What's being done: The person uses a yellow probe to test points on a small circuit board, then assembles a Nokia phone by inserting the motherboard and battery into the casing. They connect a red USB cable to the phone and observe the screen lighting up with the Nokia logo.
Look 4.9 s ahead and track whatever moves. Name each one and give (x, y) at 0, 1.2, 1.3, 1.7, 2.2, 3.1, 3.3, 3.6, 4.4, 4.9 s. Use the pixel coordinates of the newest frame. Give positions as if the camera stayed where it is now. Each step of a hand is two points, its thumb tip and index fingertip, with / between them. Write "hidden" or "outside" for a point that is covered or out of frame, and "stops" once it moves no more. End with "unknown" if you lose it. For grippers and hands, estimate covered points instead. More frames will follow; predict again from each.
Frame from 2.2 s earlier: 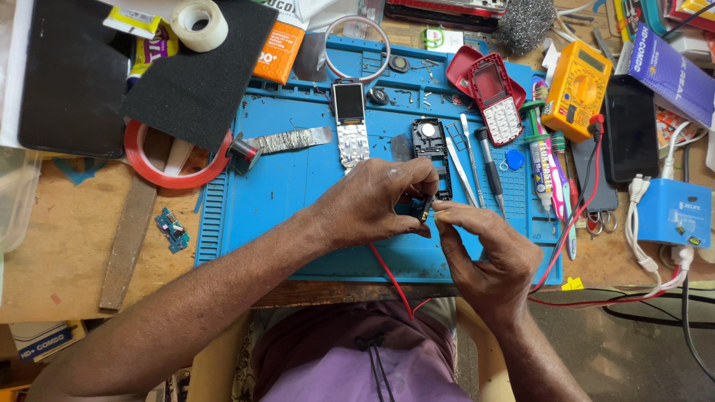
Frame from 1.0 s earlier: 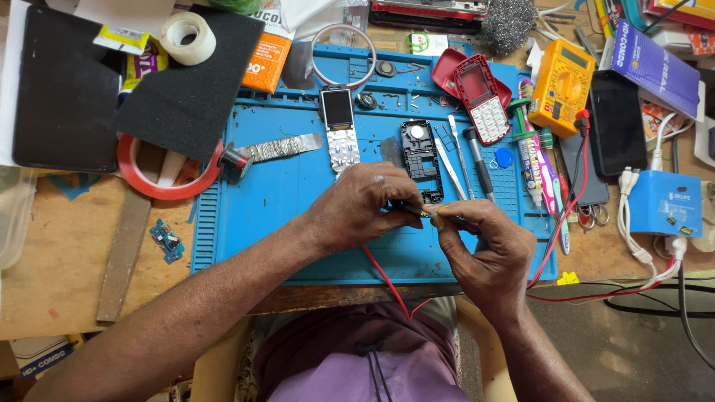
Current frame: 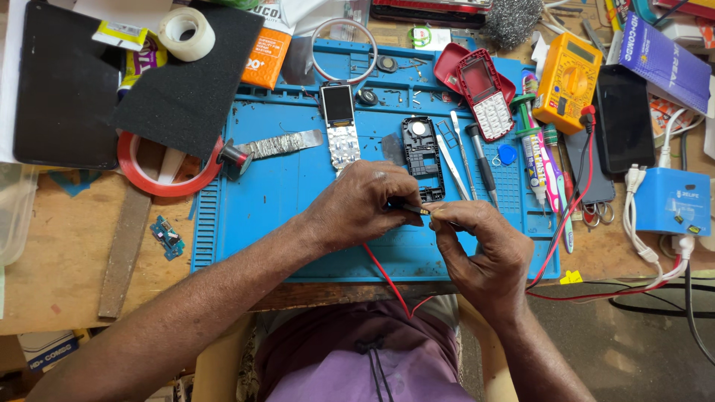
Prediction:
black phone battery: (411, 207) (299, 196) (287, 203) hidden hidden (287, 182) stops
phone motherboard with screen: (341, 127) (341, 127) (341, 127) (345, 110) (360, 144) (344, 185) (344, 186) (347, 187) (355, 186) (381, 178)
small metal scalpel blade: (430, 210) (447, 215) (445, 219) (464, 235) (448, 225) (375, 210) (372, 212) (374, 211) (479, 212) (479, 217)
left hand: (417, 223)/(409, 206) (327, 190)/(317, 169) (317, 184)/(302, 167) (372, 166)/(358, 123) (365, 185)/(349, 115) (361, 236)/(358, 188) (363, 235)/(361, 193) (365, 238)/(362, 191) (360, 221)/(365, 185) (376, 203)/(385, 164)
right hand: (436, 222)/(437, 209) (461, 219)/(468, 197) (452, 224)/(461, 195) (458, 246)/(466, 207) (457, 234)/(458, 214) (390, 211)/(385, 200) (388, 217)/(384, 205) (390, 212)/(386, 201) (479, 210)/(478, 192) (397, 199)/(405, 145)

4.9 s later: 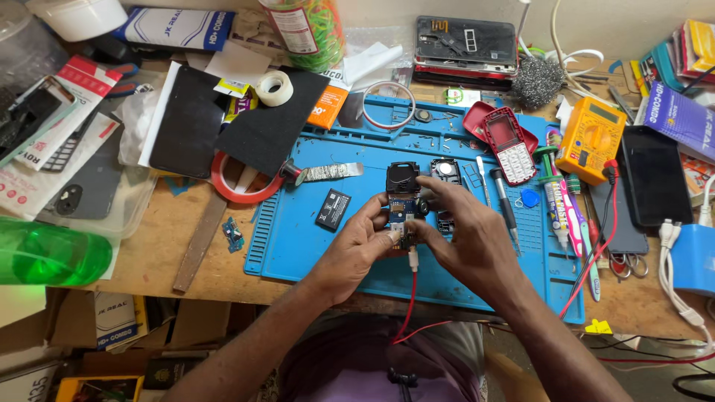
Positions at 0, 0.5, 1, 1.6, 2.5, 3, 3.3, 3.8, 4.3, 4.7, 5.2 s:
phone motherboard with screen: (402, 207) (404, 216) (403, 218) (404, 217) (387, 214) (382, 201) (379, 198) (375, 195) (376, 195) (373, 196) (368, 195)
red USB cable: (409, 312) (409, 312) (409, 312) (409, 312) (409, 312) (409, 312) (396, 302) (349, 331) stops
left hand: (399, 229)/(409, 199) (406, 231)/(414, 202) (405, 231)/(407, 194) (403, 232)/(406, 193) (386, 231)/(386, 189) (371, 211)/(373, 176) (386, 211)/(376, 182) (375, 202)/(374, 178) (375, 205)/(375, 180) (366, 203)/(371, 180) (331, 194)/(366, 177)
right hand: (416, 225)/(422, 181) (416, 183)/(408, 171) (415, 185)/(399, 175) (417, 188)/(414, 177) (451, 164)/(455, 141) (402, 263)/(415, 241) (388, 251)/(401, 261) (417, 264)/(422, 252) (403, 226)/(398, 232) (419, 223)/(409, 225) (431, 228)/(456, 192)

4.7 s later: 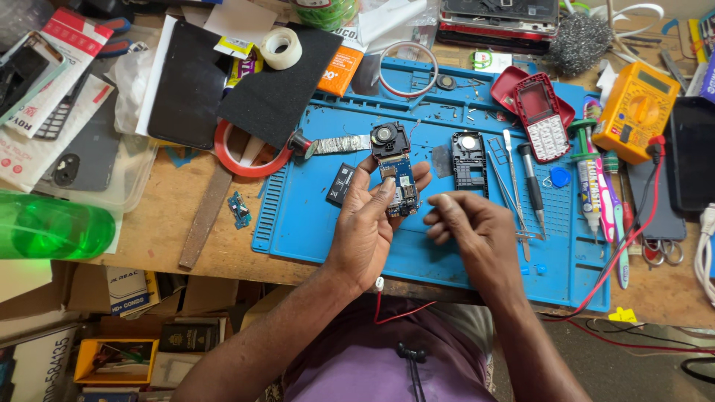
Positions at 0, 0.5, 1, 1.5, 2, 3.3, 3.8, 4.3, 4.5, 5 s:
phone motherboard with screen: (395, 171) (389, 169) (387, 171) (388, 173) (398, 182) (436, 164) (447, 173) stops
black phone casing: (469, 165) (472, 167) (460, 177) (480, 174) (465, 168) (441, 157) (445, 171) stops
left hand: (387, 179)/(393, 152) (349, 168)/(387, 149) (342, 159)/(385, 147) (342, 159)/(386, 148) (380, 177)/(397, 154) (421, 174)/(414, 148) (429, 180)/(432, 155) stops
right hand: (444, 201)/(431, 202) (455, 206)/(488, 168) (464, 217)/(491, 171) (497, 204)/(503, 178) (483, 198)/(490, 172) (459, 193)/(463, 162) (454, 204)/(454, 157) (453, 201)/(455, 154) (451, 205)/(451, 158) (447, 210)/(455, 159)

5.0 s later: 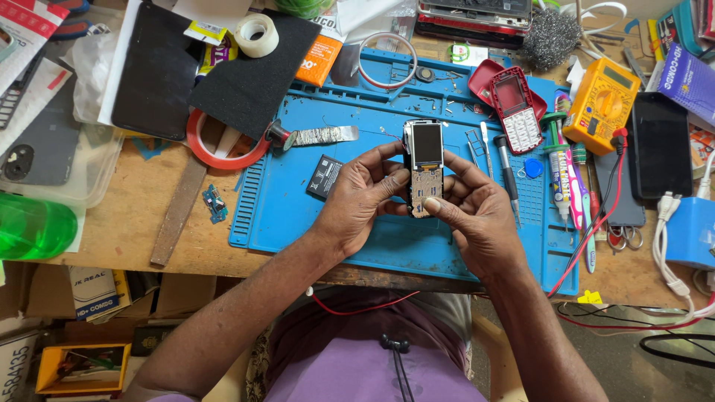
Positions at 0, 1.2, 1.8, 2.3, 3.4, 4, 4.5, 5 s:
phone motherboard with screen: (427, 169) (436, 137) (444, 98) (435, 106) (425, 124) (426, 109) (387, 88) (294, 37)
black phone casing: (421, 166) (431, 137) (428, 96) (421, 101) (423, 120) (424, 106) (386, 91) (296, 23)
left hand: (407, 173)/(415, 146) (418, 142)/(428, 119) (417, 107)/(435, 93) (412, 111)/(427, 94) (413, 131)/(419, 124) (414, 120)/(416, 109) (401, 118)/(373, 90) (266, 6)/outside
right hand: (428, 204)/(435, 152) (444, 171)/(448, 117) (440, 142)/(447, 77) (430, 148)/(435, 85) (427, 140)/(422, 134) (421, 142)/(415, 136) (375, 164)/(378, 123) (321, 196)/(330, 165)

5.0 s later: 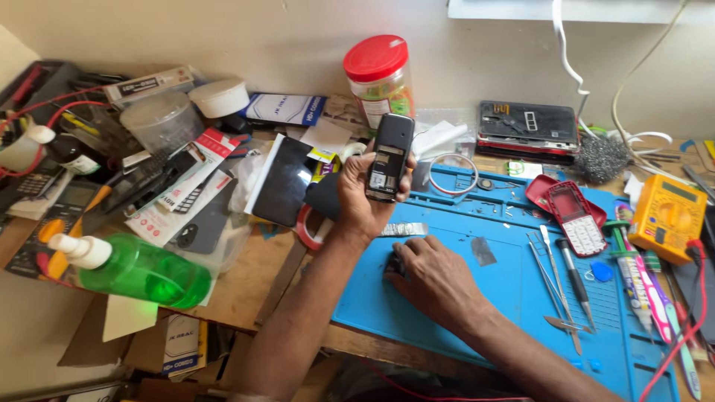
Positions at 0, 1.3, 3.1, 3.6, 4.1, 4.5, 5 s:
black phone battery: (394, 266) (446, 227) hidden hidden hidden hidden hidden
phone motherboard with screen: (387, 165) hidden hidden (468, 204) (470, 209) (462, 209) (463, 209)
black phone casing: (389, 157) (448, 217) hidden (470, 206) (470, 210) (461, 210) (463, 210)
red USB cable: (419, 394) (419, 394) (398, 393) outside (582, 357) (544, 369) (533, 369)
left hand: (373, 149)/(399, 139) (432, 210)/(456, 198) unknown
right hand: (391, 275)/(399, 251) (466, 228)/(463, 212) outside outside/(376, 399) (624, 272)/(620, 236) (500, 264)/(494, 241) (483, 254)/(473, 252)

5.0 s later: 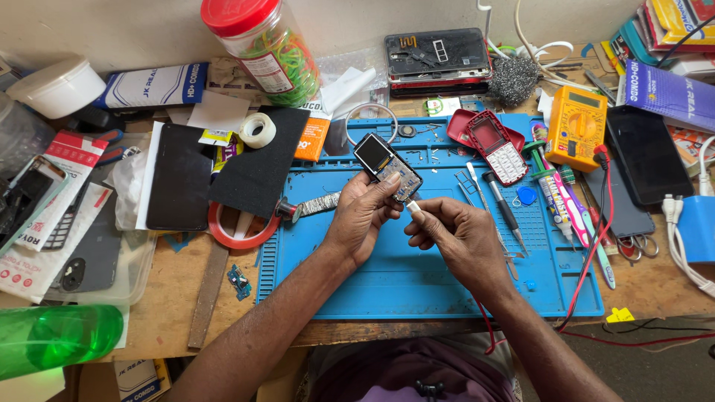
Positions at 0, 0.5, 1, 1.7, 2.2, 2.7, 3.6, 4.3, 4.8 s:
phone motherboard with screen: (388, 169) (389, 169) (404, 177) (411, 156) (405, 163) (408, 166) stops
black phone casing: (388, 170) (389, 170) (404, 175) (410, 154) (405, 160) (407, 163) stops
red USB cable: (486, 318) (479, 314) (426, 285) stops
left hand: (393, 177)/(394, 176) (402, 183)/(396, 169) (406, 188)/(411, 184) (407, 171)/(408, 168) (402, 179)/(401, 177) (405, 182)/(403, 175) (405, 183)/(407, 171) (406, 182)/(407, 175) (407, 184)/(406, 176)
right hand: (417, 213)/(409, 213) (419, 217)/(412, 218) (433, 209)/(430, 197) (417, 179)/(413, 166) (415, 182)/(409, 167) (419, 183)/(414, 170) (417, 185)/(408, 170) (422, 188)/(413, 167) (422, 190)/(413, 168)

